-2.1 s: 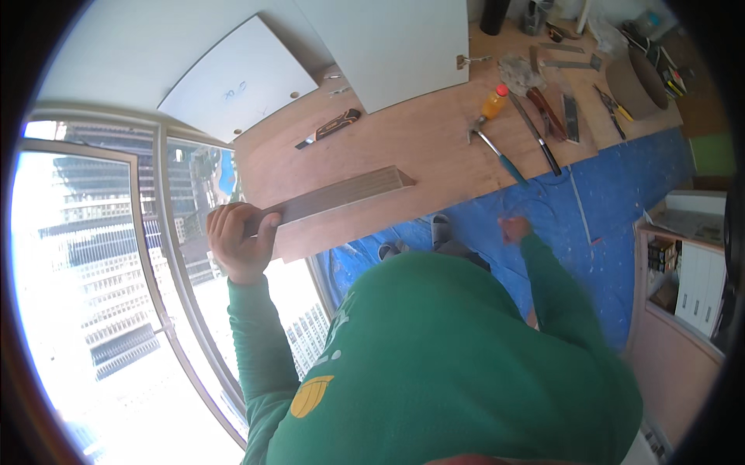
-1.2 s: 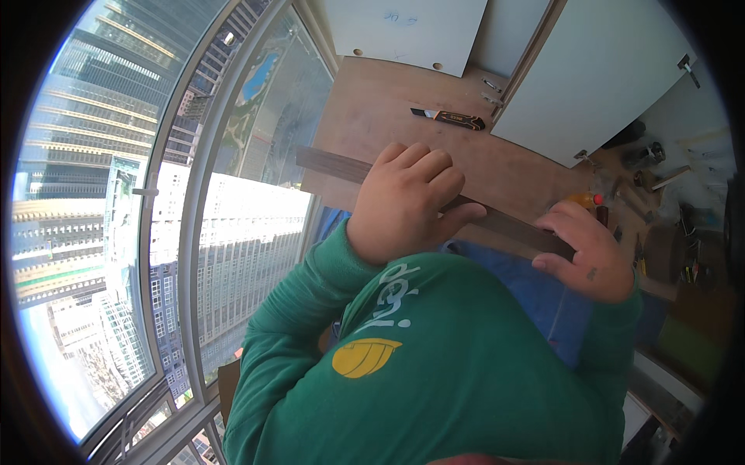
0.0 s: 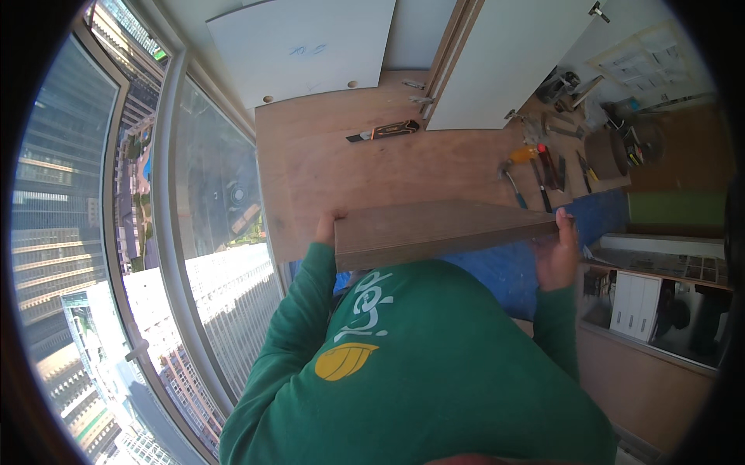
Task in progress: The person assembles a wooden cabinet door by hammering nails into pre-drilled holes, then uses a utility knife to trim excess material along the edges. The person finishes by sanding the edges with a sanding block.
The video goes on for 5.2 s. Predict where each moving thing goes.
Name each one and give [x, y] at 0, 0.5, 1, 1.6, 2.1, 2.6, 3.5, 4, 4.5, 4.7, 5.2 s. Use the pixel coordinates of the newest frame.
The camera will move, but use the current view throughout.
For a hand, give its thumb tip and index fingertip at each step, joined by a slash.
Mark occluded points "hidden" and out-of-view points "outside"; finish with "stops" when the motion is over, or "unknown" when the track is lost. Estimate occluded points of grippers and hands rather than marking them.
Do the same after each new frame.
brown wood-grain panel: [436, 229] [417, 201] [385, 126] [370, 85] [372, 150] [355, 221] [418, 243] [445, 224] [443, 252] [445, 265] [451, 256]
black and orange utility knife: [387, 130] hidden hidden hidden hidden hidden [371, 128] [411, 171] [439, 210] [441, 208] [439, 203]
left hand: [340, 209]/[352, 213] [303, 163]/[313, 158] [211, 122]/[224, 106] [111, 224]/[136, 142] [176, 298]/[206, 211] [372, 295]/[316, 272] [462, 284]/[405, 300] [493, 275]/[437, 283] [527, 309]/[477, 312] [518, 309]/[476, 316] [474, 296]/[425, 307]
right hand: [563, 212]/[562, 205] [576, 184]/[563, 176] [576, 105]/[555, 95] [600, 62]/[574, 56] [516, 50]/[497, 58] [364, 109]/[357, 120] [379, 140]/[368, 124] [408, 177]/[406, 180] [444, 213]/[439, 210] [445, 212]/[441, 208] [443, 206]/[441, 205]

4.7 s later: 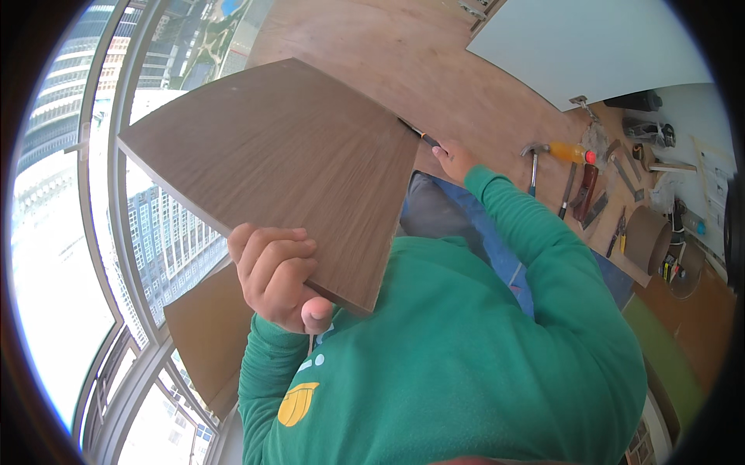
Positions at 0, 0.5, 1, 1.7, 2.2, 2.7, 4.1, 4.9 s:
brown wood-grain panel: [285, 169] [301, 160] [291, 152] [262, 156] [251, 161] [251, 160] [246, 165] [246, 170]
black and orange utility knife: [427, 139] [429, 134] [357, 75] [317, 68] stops
left hand: [335, 315]/[305, 274] [283, 239]/[211, 204] [298, 228]/[204, 210] [301, 244]/[205, 223] [302, 244]/[207, 227] [302, 242]/[207, 227] [302, 234]/[210, 243] [301, 234]/[207, 238]
right hand: [435, 149]/[436, 146] [437, 143]/[439, 143] [368, 84]/[370, 84] [322, 71]/[327, 70] [325, 68]/[329, 68] [323, 67]/[331, 69] [321, 63]/[333, 67] [317, 64]/[332, 71]

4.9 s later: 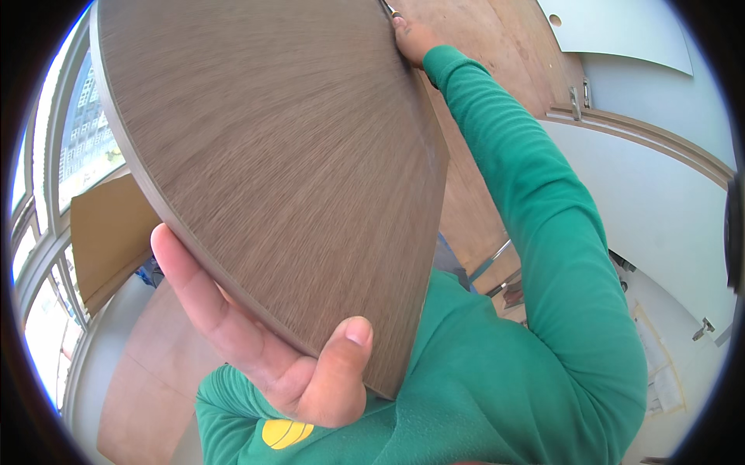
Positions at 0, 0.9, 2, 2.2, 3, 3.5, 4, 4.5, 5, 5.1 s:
brown wood-grain panel: [279, 151] [277, 156] [310, 114] [306, 115] [305, 119] [304, 119] [317, 119] [339, 130] [373, 157] [384, 160]
black and orange utility knife: [393, 14] [403, 28] [407, 7] [405, 5] [409, 7] [411, 13] [419, 21] [418, 22] [438, 68] [440, 71]
left hand: [353, 338]/[158, 229] [354, 342]/[159, 225] [367, 304]/[167, 195] [369, 306]/[167, 195] [376, 307]/[164, 196] [377, 306]/[164, 194] [370, 302]/[166, 188] [403, 300]/[165, 165] [422, 317]/[166, 166] [426, 318]/[169, 165]
right hand: [396, 18]/[399, 33] [406, 32]/[411, 53] [406, 9]/[408, 14] [405, 7]/[406, 10] [406, 9]/[410, 20] [411, 15]/[416, 27] [421, 26]/[422, 32] [418, 25]/[421, 32] [438, 70]/[441, 77] [440, 74]/[443, 81]

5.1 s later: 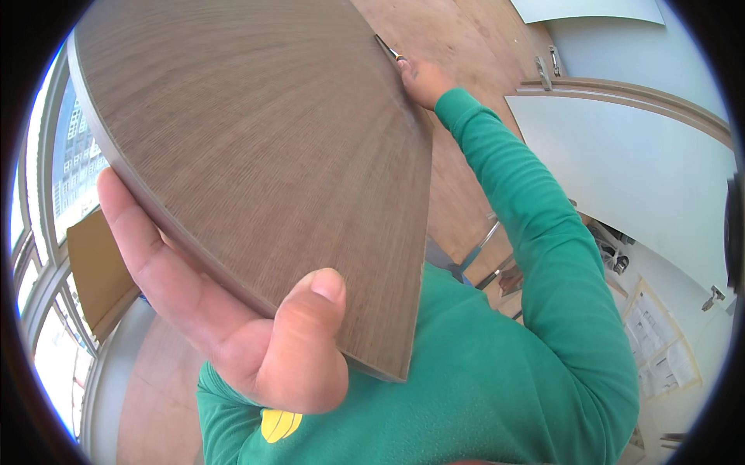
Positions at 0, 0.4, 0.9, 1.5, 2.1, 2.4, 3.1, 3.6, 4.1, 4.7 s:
brown wood-grain panel: [268, 145] [277, 140] [279, 139] [278, 113] [308, 115] [354, 117] [372, 104] [374, 88] stops
black and orange utility knife: [397, 58] [452, 68] [476, 83] [476, 83] [476, 83] [476, 83] [476, 83] [476, 83] [482, 83] [477, 150]
left hand: [318, 293]/[119, 180] [297, 270]/[123, 174] [217, 264]/[163, 207] [195, 180]/[209, 183] [199, 129]/[208, 144] [278, 60]/[260, 79] [332, 28]/[314, 10] [349, 5]/outside [406, 98]/[435, 82] [396, 98]/[425, 80]
right hand: [398, 61]/[404, 67] [447, 77]/[459, 75] [436, 96]/[448, 86] [399, 99]/[410, 91] [402, 170]/[420, 168] [407, 209]/[410, 223] [380, 205]/[376, 216] [353, 190]/[346, 201] [474, 119]/[490, 120] [465, 180]/[482, 182]

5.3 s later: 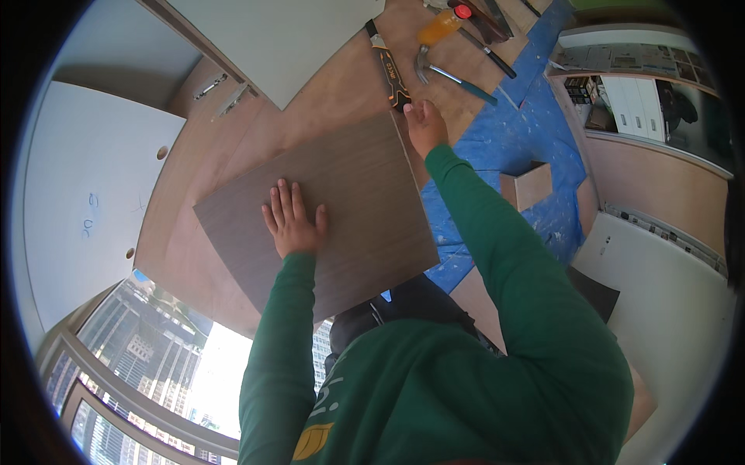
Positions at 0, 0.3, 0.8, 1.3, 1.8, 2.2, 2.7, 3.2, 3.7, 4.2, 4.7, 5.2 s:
brown wood-grain panel: [326, 215] [326, 215] [326, 215] [326, 215] [326, 215] [326, 215] [333, 211] [337, 229] [323, 233] [330, 210] [328, 210] [334, 217]
reddish wooden hand plane: [489, 19] [489, 19] hidden hidden hidden [520, 88] [434, 216] [450, 252] [445, 253] [443, 251] [437, 258] [443, 258]
left hand: [320, 207]/[291, 183] [318, 206]/[290, 183] [373, 145]/[346, 115] [377, 152]/[350, 118] [374, 155]/[344, 121] [377, 153]/[345, 119] [386, 148]/[355, 112] [423, 181]/[403, 143] [243, 240]/[207, 251] [245, 194]/[220, 195] [283, 192]/[251, 175] [433, 294]/[430, 270]
right hand: [403, 107]/[416, 108] [411, 180]/[419, 178] [482, 67]/[489, 52] [480, 28]/[492, 13] [481, 8]/[491, 4] [528, 87]/[510, 80] [445, 225]/[432, 219] [453, 263]/[443, 257] [449, 266]/[440, 258] [446, 263]/[437, 256] [443, 270]/[433, 262] [452, 274]/[436, 268]

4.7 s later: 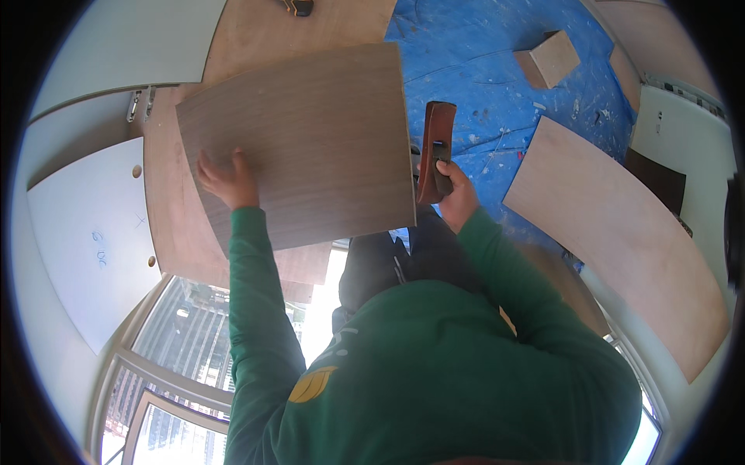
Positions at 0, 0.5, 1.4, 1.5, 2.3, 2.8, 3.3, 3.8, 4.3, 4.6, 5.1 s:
reddish wooden hand plane: [436, 151] [431, 148] [423, 75] [408, 56] [396, 62] [404, 86] [417, 203] [405, 94] [396, 62] [399, 79] [417, 207]
left hand: [237, 148]/[204, 149] [419, 194]/[414, 165] [316, 112]/[294, 87] [315, 113]/[294, 88] [311, 108]/[289, 82] stops
right hand: [442, 164]/[429, 157] [442, 163]/[423, 161] [409, 77]/[426, 81] [395, 63]/[418, 64] [383, 29]/[411, 20] [391, 86]/[422, 78] [401, 226]/[426, 217] [392, 99]/[417, 95] [382, 25]/[412, 11] [386, 48]/[416, 37] [403, 225]/[426, 213]

